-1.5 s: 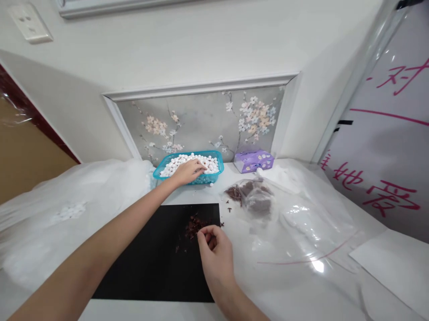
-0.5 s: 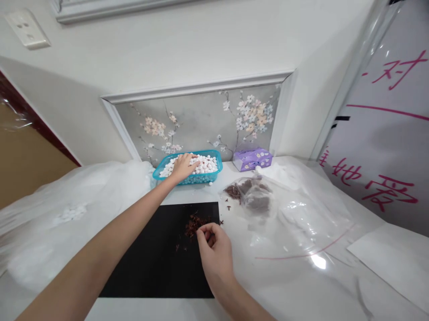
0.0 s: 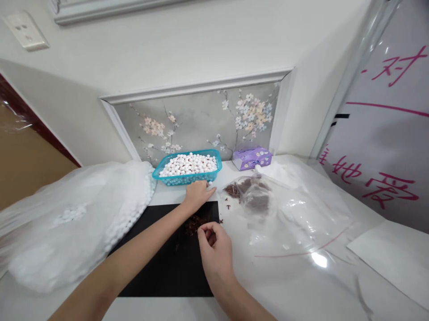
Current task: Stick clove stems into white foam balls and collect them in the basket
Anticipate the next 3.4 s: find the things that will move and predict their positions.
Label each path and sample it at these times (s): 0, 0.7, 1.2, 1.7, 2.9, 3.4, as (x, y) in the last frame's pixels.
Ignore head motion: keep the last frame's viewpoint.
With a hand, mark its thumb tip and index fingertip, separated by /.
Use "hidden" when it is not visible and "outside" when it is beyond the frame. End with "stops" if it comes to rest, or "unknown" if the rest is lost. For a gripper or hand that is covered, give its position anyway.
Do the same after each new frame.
white foam ball: hidden (194, 237) (188, 243) (186, 244) (183, 242) hidden
left hand: (213, 187)/(208, 188) (194, 230)/(195, 250) (185, 236)/(187, 259) (185, 236)/(185, 260) (182, 234)/(182, 258) (177, 153)/(175, 154)
right hand: (203, 229)/(200, 233) (208, 226)/(202, 227) (195, 242)/(188, 244) (193, 241)/(185, 245) (213, 226)/(218, 220) (209, 226)/(212, 220)

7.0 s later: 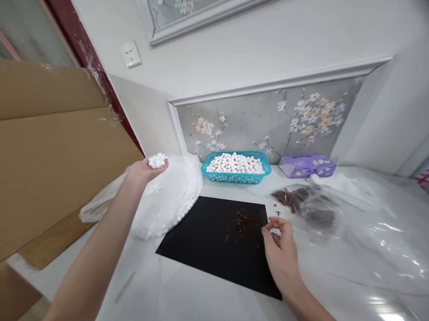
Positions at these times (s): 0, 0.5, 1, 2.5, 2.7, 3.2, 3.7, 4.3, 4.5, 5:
handful of white foam balls: hidden (211, 185) (225, 187) (214, 218) (217, 221) (229, 234) (227, 231) (225, 223) (221, 220) (221, 220)
right hand: (264, 227)/(270, 221) (265, 226)/(271, 221) (265, 225)/(269, 220) (251, 243)/(243, 242) (250, 239)/(243, 239) (253, 232)/(249, 232) (252, 232)/(251, 232) (251, 234)/(249, 233) (253, 235)/(250, 233) (252, 229)/(249, 229)

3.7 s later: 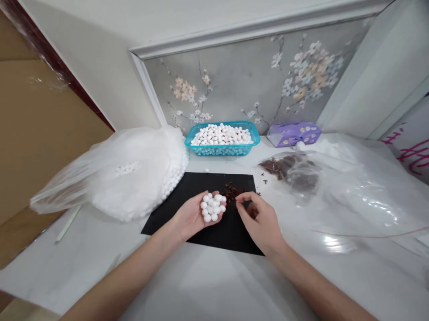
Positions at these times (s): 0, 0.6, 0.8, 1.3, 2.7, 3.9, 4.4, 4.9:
handful of white foam balls: (213, 207) (211, 198) (205, 196) stops
left hand: (209, 194)/(218, 195) (218, 194)/(222, 190) (202, 182)/(212, 177) (207, 210)/(202, 204) (225, 210)/(226, 210) (227, 210)/(225, 211) (223, 210)/(223, 207) (214, 213)/(212, 211)
right hand: (239, 204)/(237, 204) (238, 205)/(236, 205) (239, 207)/(237, 205) (239, 201)/(236, 201) (229, 203)/(233, 201) (228, 205)/(237, 207) (228, 215)/(233, 216) (232, 211)/(235, 216)

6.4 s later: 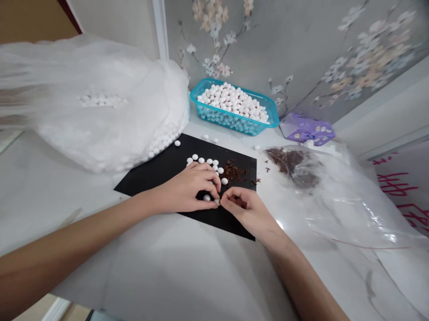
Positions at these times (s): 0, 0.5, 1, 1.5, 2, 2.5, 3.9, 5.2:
white foam ball: (217, 202) (217, 202) (216, 201) (217, 198) (217, 199) (219, 187) stops
white foam ball: (207, 198) (207, 198) (207, 198) (207, 198) (207, 198) (207, 198) (217, 199) (215, 201)
left hand: (217, 205)/(214, 205) (217, 206)/(214, 206) (217, 204)/(214, 205) (219, 204)/(212, 202) (218, 204)/(213, 201) (213, 198)/(214, 188) (216, 203)/(224, 184) (218, 204)/(211, 194)
right hand: (219, 200)/(224, 207) (219, 199)/(226, 205) (220, 200)/(226, 205) (228, 193)/(229, 199) (234, 200)/(222, 201) (235, 191)/(229, 185) (225, 199)/(220, 201) (219, 211)/(213, 208)

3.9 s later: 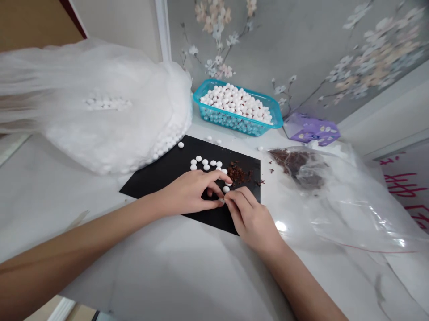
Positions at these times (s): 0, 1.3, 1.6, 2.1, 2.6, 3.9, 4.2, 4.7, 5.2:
white foam ball: (222, 201) (220, 203) (220, 203) (220, 201) (220, 197) (231, 223) (224, 207) (222, 200) (223, 199)
left hand: (221, 204)/(229, 186) (222, 206)/(216, 196) (221, 205)/(213, 197) (224, 206)/(210, 197) (221, 201)/(213, 196) (229, 225)/(229, 222) (223, 208)/(222, 206) (222, 203)/(221, 199) (219, 201)/(221, 200)
right hand: (230, 200)/(224, 202) (224, 213)/(217, 210) (222, 211)/(221, 216) (230, 204)/(227, 213) (240, 192)/(237, 202) (234, 193)/(231, 196) (236, 192)/(232, 195) (238, 194)/(234, 189) (230, 196)/(233, 204)

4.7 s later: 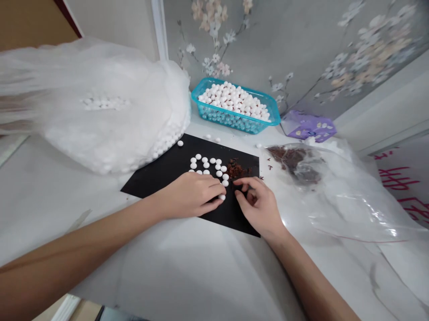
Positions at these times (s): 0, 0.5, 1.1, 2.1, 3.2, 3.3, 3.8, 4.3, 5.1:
white foam ball: hidden hidden hidden hidden (187, 190) (188, 191) (217, 199) stops
left hand: (222, 199)/(221, 196) (220, 198)/(221, 197) (222, 199)/(221, 198) (223, 200)/(220, 199) (188, 197)/(186, 187) (191, 195)/(189, 190) (216, 204)/(223, 201) (217, 204)/(227, 193) (219, 203)/(225, 192)
right hand: (237, 190)/(234, 186) (230, 192)/(233, 200) (229, 194)/(230, 202) (226, 193)/(230, 201) (239, 181)/(238, 186) (238, 181)/(237, 186) (231, 191)/(232, 200) (223, 197)/(226, 206) (221, 197)/(231, 203)

